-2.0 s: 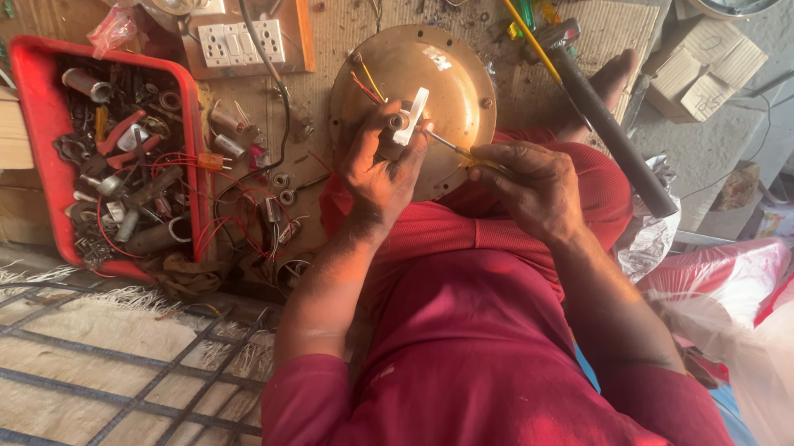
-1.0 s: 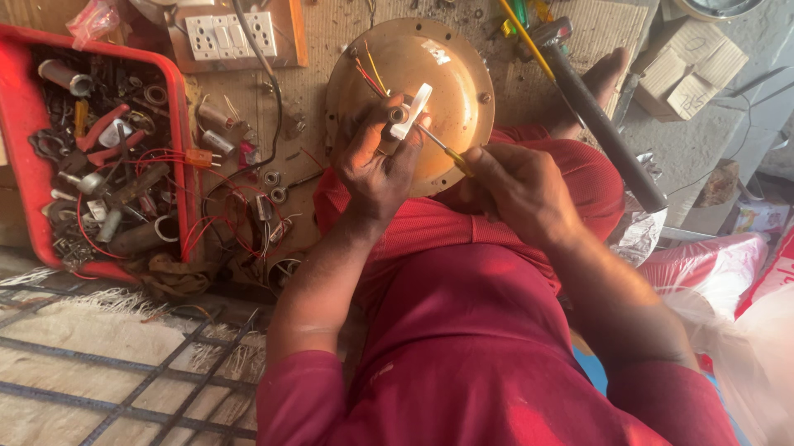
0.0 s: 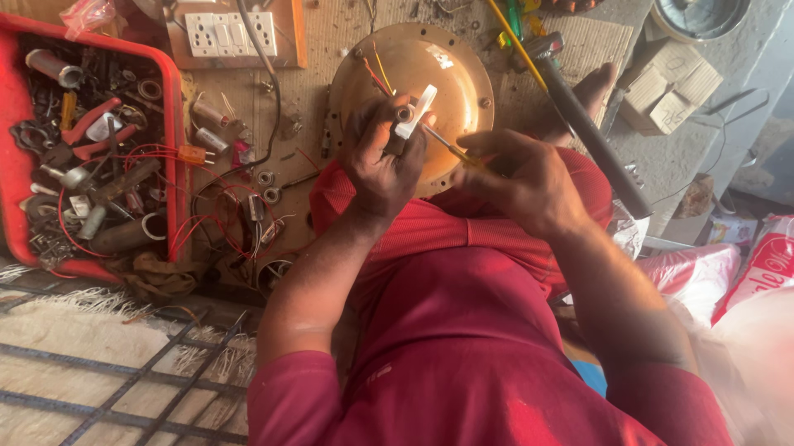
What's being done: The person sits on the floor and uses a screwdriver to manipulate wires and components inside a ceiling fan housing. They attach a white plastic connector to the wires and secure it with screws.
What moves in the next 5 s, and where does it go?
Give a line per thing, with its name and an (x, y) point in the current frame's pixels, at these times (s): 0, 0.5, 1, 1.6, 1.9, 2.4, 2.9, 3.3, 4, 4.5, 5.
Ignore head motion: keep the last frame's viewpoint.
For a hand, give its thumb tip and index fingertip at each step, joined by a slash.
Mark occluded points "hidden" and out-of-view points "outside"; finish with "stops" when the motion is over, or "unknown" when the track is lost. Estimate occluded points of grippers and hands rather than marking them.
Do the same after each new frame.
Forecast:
right hand: (471, 161)/(470, 152) (472, 154)/(471, 150) (469, 164)/(467, 168) (472, 157)/(467, 179) (475, 153)/(474, 151) (470, 154)/(469, 160) (464, 163)/(475, 146) (458, 164)/(473, 145) (466, 157)/(471, 152) (456, 176)/(463, 158) (459, 161)/(462, 146)

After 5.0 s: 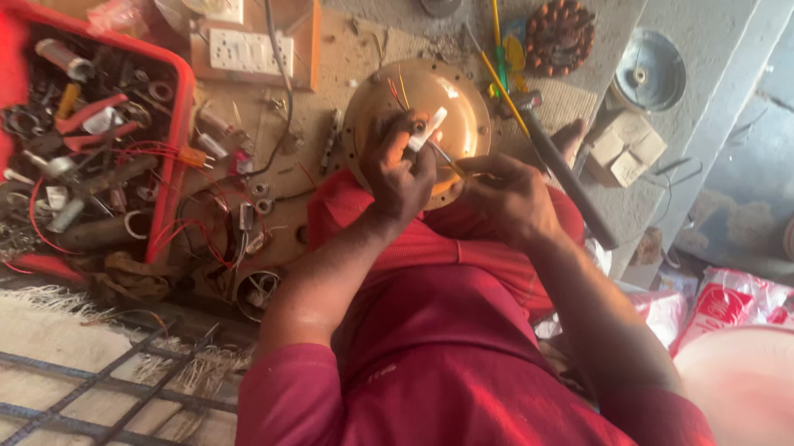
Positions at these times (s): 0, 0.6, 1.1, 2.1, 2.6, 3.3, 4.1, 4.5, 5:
yellow-handled screwdriver: (455, 168) (460, 168) (460, 168) (536, 188) (467, 143) (450, 133) (465, 129) (469, 133) (493, 162)
white plastic connector clamp: (427, 129) (429, 131) (433, 128) (445, 133) (445, 133) (428, 133) (425, 127) (419, 124) (423, 130)
silver cylindrical capacitor: (246, 216) (246, 216) (246, 216) (246, 216) (172, 216) (319, 180) (407, 107) (404, 119) (408, 130)
left hand: (422, 130)/(423, 115) (419, 131)/(425, 114) (421, 135)/(427, 116) (251, 203)/(245, 209) (187, 231)/(170, 227) (326, 200)/(309, 170) (412, 128)/(413, 123) (406, 140)/(403, 133) (389, 180)/(387, 165)
right hand: (464, 177)/(466, 165) (474, 183)/(469, 175) (473, 173)/(472, 189) (513, 185)/(515, 185) (414, 159)/(456, 112) (408, 164)/(426, 122) (430, 146)/(437, 117) (425, 145)/(437, 126) (456, 172)/(460, 167)

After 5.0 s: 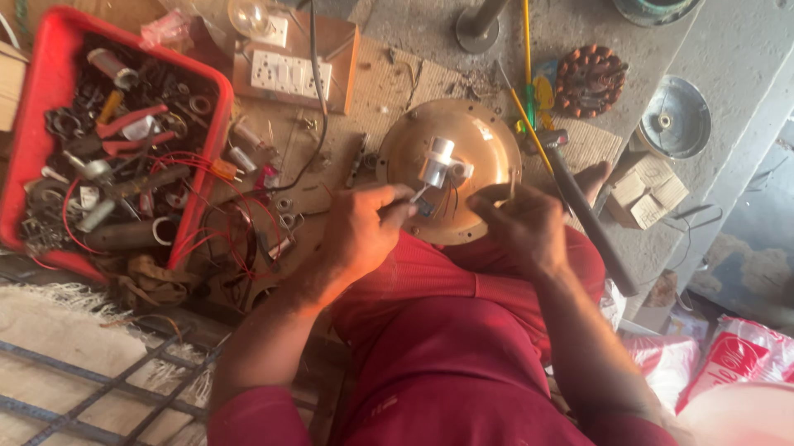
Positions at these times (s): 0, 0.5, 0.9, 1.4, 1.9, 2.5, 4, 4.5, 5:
yellow-handled screwdriver: (511, 196) (497, 210) (510, 214) (511, 215) (508, 214) hidden (528, 200) (520, 212) (511, 223)
red and yellow fan wires: (453, 198) (453, 198) (453, 198) (464, 187) stops
left hand: (411, 205)/(410, 190) (402, 212)/(422, 206) (431, 209)/(450, 201) (467, 211)/(469, 200) (464, 203)/(468, 195) (471, 206)/(472, 204) (461, 206)/(445, 209) (463, 207)/(449, 206) (462, 204)/(446, 202)
right hand: (475, 202)/(479, 197) (469, 218)/(463, 220) (477, 217)/(476, 216) (479, 213)/(479, 209) (478, 205)/(482, 200) (496, 214)/(483, 201) (497, 202)/(498, 183) (481, 213)/(481, 206) (482, 218)/(490, 198)

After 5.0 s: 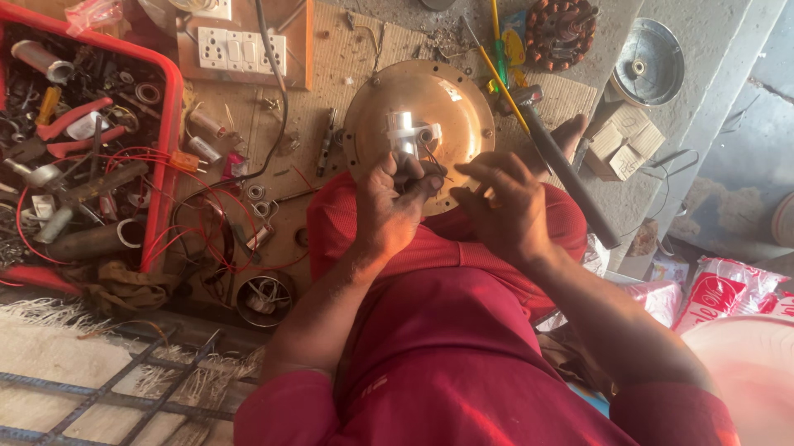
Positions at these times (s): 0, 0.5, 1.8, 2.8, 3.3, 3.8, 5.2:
yellow-handled screwdriver: (489, 195) (499, 184) (477, 171) (477, 159) (489, 154) (474, 158) (468, 162)
left hand: (437, 180)/(420, 179) (437, 180)/(418, 178) (432, 173)/(449, 154) (440, 171)/(444, 158) (445, 170)/(443, 156) (445, 163)/(439, 156) (429, 163)/(439, 151)
right hand: (458, 192)/(464, 170) (459, 193)/(463, 183) (463, 161)/(468, 169) (458, 145)/(468, 158) (464, 145)/(456, 153) (453, 144)/(467, 163) (449, 154)/(452, 149)

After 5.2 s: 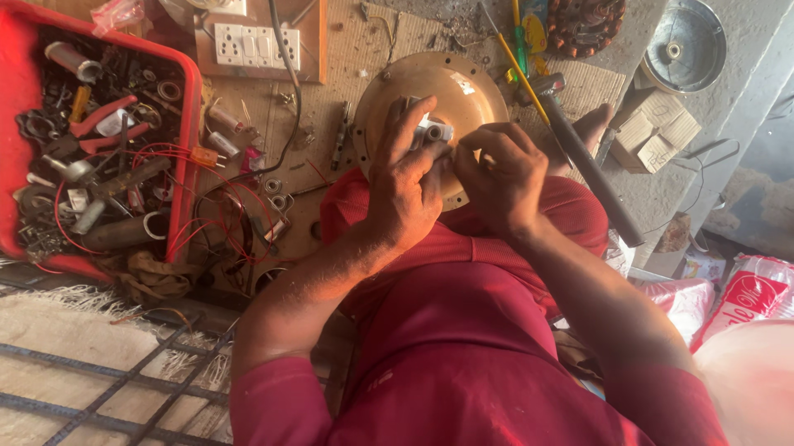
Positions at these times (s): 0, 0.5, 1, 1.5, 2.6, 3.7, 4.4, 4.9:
yellow-handled screwdriver: (481, 159) (513, 162) (506, 159) (497, 173) (484, 161) (489, 158) (485, 156) (482, 158)
silver cylindrical capacitor: (419, 125) (421, 127) (420, 127) (414, 123) (416, 106) stops
left hand: (441, 160)/(451, 147) (445, 160)/(446, 159) (445, 162)/(446, 160) (436, 166)/(441, 150) (419, 148)/(417, 141) (422, 144)/(420, 137) (423, 143)/(418, 140) (429, 142)/(422, 139)
right hand: (462, 150)/(465, 145) (479, 158)/(464, 157) (468, 161)/(458, 159) (459, 162)/(454, 160) (497, 183)/(499, 164) (506, 162)/(492, 167) (502, 161)/(499, 160) (505, 159)/(493, 179)

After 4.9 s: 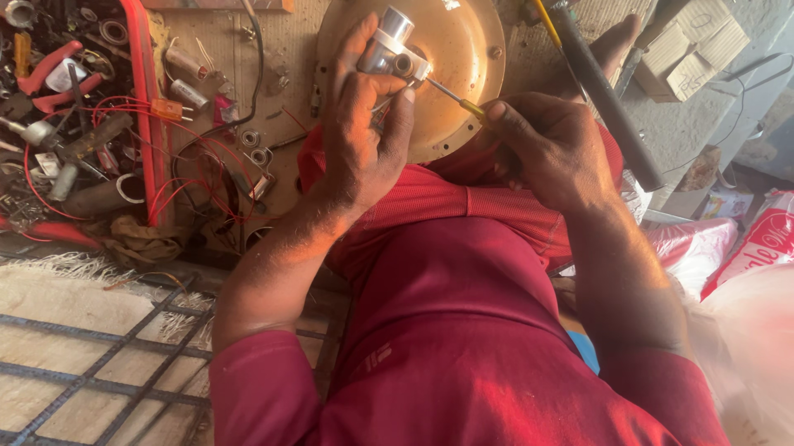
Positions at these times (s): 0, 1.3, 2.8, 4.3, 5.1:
yellow-handled screwdriver: (470, 107) (458, 138) (464, 116) (459, 115) (457, 115)
white plastic connector clamp: (403, 56) (392, 88) (400, 62) stops
silver cylindrical capacitor: (386, 40) (377, 80) (382, 49) stops
left hand: (405, 91)/(397, 88) (405, 128)/(396, 116) (413, 99)/(403, 92) stops
right hand: (497, 106)/(485, 131) (469, 135)/(466, 153) (479, 124)/(475, 122) (469, 126)/(472, 122) (473, 112)/(466, 121)

